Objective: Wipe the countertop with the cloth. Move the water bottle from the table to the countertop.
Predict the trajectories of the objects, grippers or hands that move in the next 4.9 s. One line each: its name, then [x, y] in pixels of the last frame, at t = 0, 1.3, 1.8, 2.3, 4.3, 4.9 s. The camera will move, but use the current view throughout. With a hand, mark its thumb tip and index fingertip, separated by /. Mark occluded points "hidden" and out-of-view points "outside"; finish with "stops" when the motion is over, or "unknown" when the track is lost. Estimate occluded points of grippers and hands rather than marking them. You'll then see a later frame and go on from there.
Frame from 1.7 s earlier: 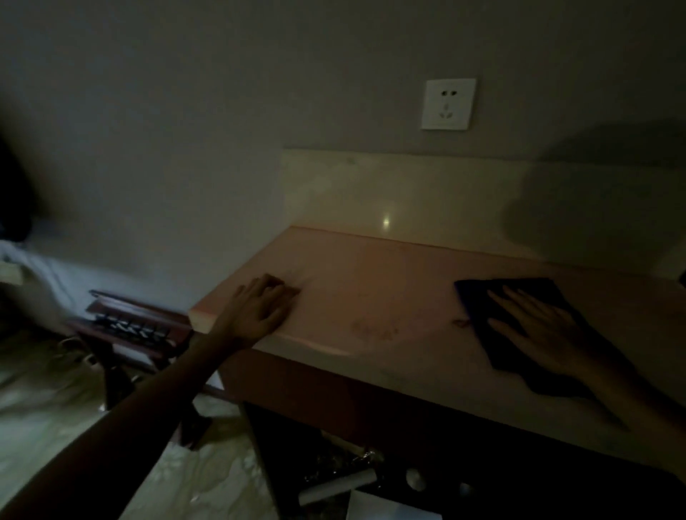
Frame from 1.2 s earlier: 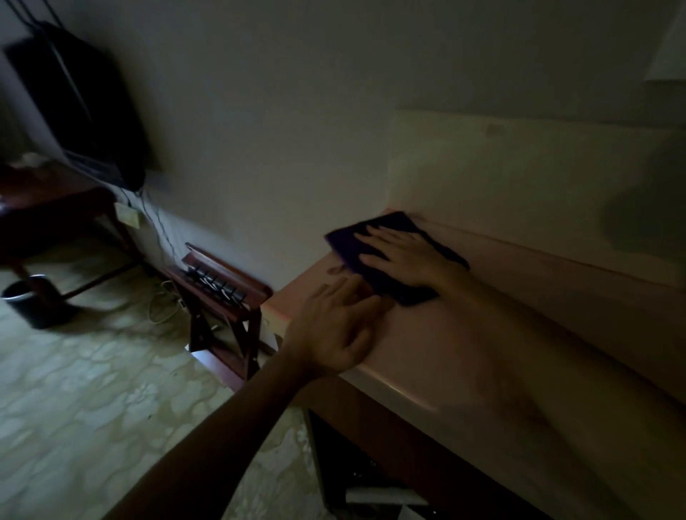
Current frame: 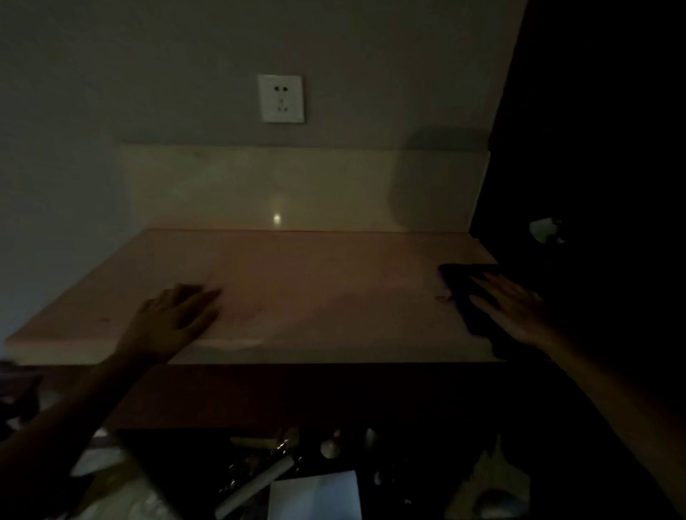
dark blue cloth: [488, 306] [110, 317] [367, 280] [480, 295] hidden hidden
left hand: [211, 311]/[217, 287] [24, 303]/[33, 300] [269, 292]/[267, 283] [294, 300]/[290, 288] unknown
right hand: [470, 298]/[471, 278] [52, 329]/[65, 297] [342, 279]/[344, 258] [457, 289]/[458, 270] outside outside

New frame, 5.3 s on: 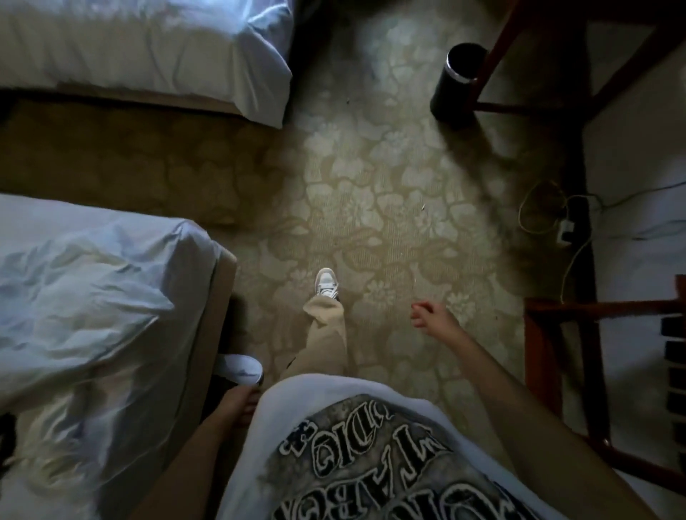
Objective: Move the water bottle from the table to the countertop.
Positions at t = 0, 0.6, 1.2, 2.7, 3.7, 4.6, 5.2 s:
blue-capped water bottle: hidden hidden outside outside [514, 206] outside hidden
small white-capped clear bottle: hidden hidden outside outside [426, 205] outside hidden
left hand: [261, 393]/[265, 402] [310, 94]/[309, 103] outside/[362, 4] outside [491, 214]/[507, 235] outside unknown
right hand: [416, 308]/[411, 308] [423, 187]/[420, 197] outside outside [437, 204]/[416, 222] outside unknown

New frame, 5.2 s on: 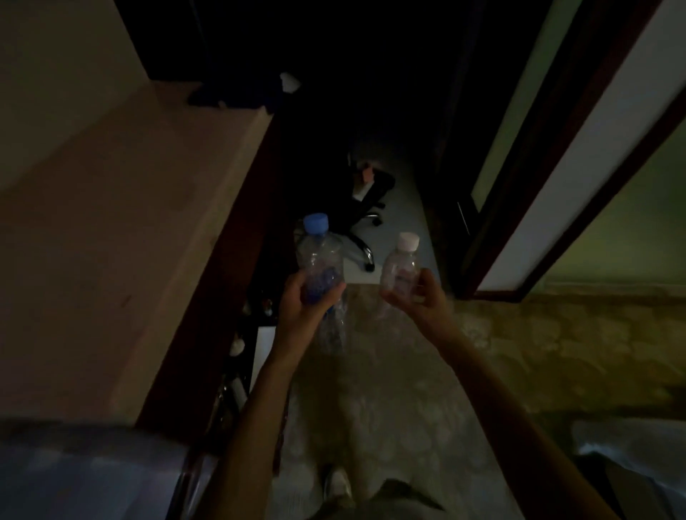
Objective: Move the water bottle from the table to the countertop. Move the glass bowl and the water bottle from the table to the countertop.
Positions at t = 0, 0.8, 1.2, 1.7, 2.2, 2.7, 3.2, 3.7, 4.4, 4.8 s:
blue-capped water bottle: [324, 281] [140, 31] [106, 30] [103, 29] [125, 37] hidden hidden hidden hidden hidden
small white-capped clear bottle: [399, 279] [210, 34] [148, 31] [135, 45] [148, 39] hidden hidden hidden hidden hidden
left hand: [343, 283]/[324, 264] [152, 33]/[138, 41] [128, 49]/[107, 48] [132, 51]/[100, 51] [148, 71]/[102, 61] [357, 264]/[356, 273] [497, 336]/[493, 332] outside outside unknown
right hand: [385, 294]/[401, 278] [202, 43]/[204, 32] [143, 51]/[143, 42] [136, 60]/[135, 49] [163, 61]/[164, 47] [348, 231]/[340, 230] [405, 352]/[397, 355] [386, 460]/[377, 455] unknown

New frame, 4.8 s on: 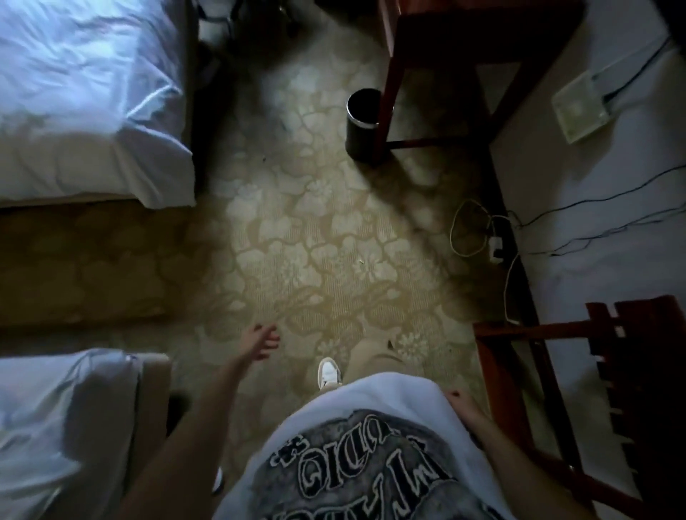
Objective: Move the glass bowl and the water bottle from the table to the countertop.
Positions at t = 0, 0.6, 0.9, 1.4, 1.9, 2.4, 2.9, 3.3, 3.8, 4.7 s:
small white-capped clear bottle: hidden outside outside outside outside outside outside [298, 95] [327, 257] outside
small glass bowl: hidden outside outside outside outside outside outside [377, 107] [405, 258] outside
left hand: [274, 327]/[276, 334] [255, 191]/[257, 191] [249, 111]/[249, 108] outside outside unknown
right hand: [444, 402]/[445, 413] [367, 111]/[367, 115] [354, 62]/[358, 70] outside outside outside outside/[343, 25] [316, 91]/[296, 123] [348, 245]/[325, 274] outside

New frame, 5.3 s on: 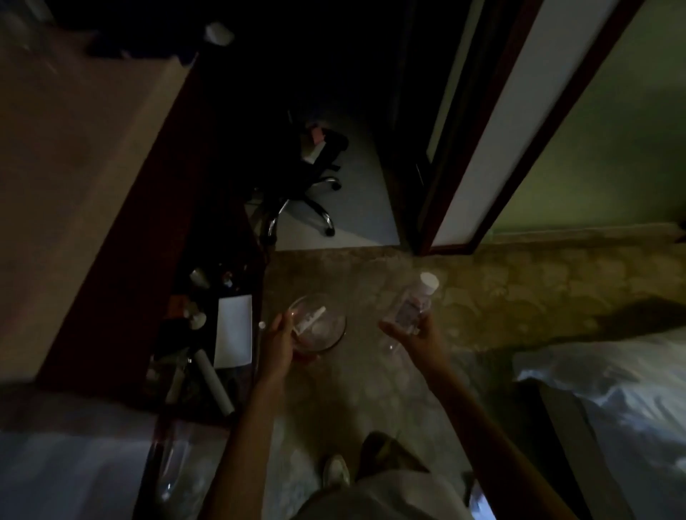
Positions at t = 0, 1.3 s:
small white-capped clear bottle: [409, 311] outside
small glass bowl: [316, 323] outside
left hand: [290, 312]/[294, 312] outside
right hand: [381, 327]/[398, 308] outside

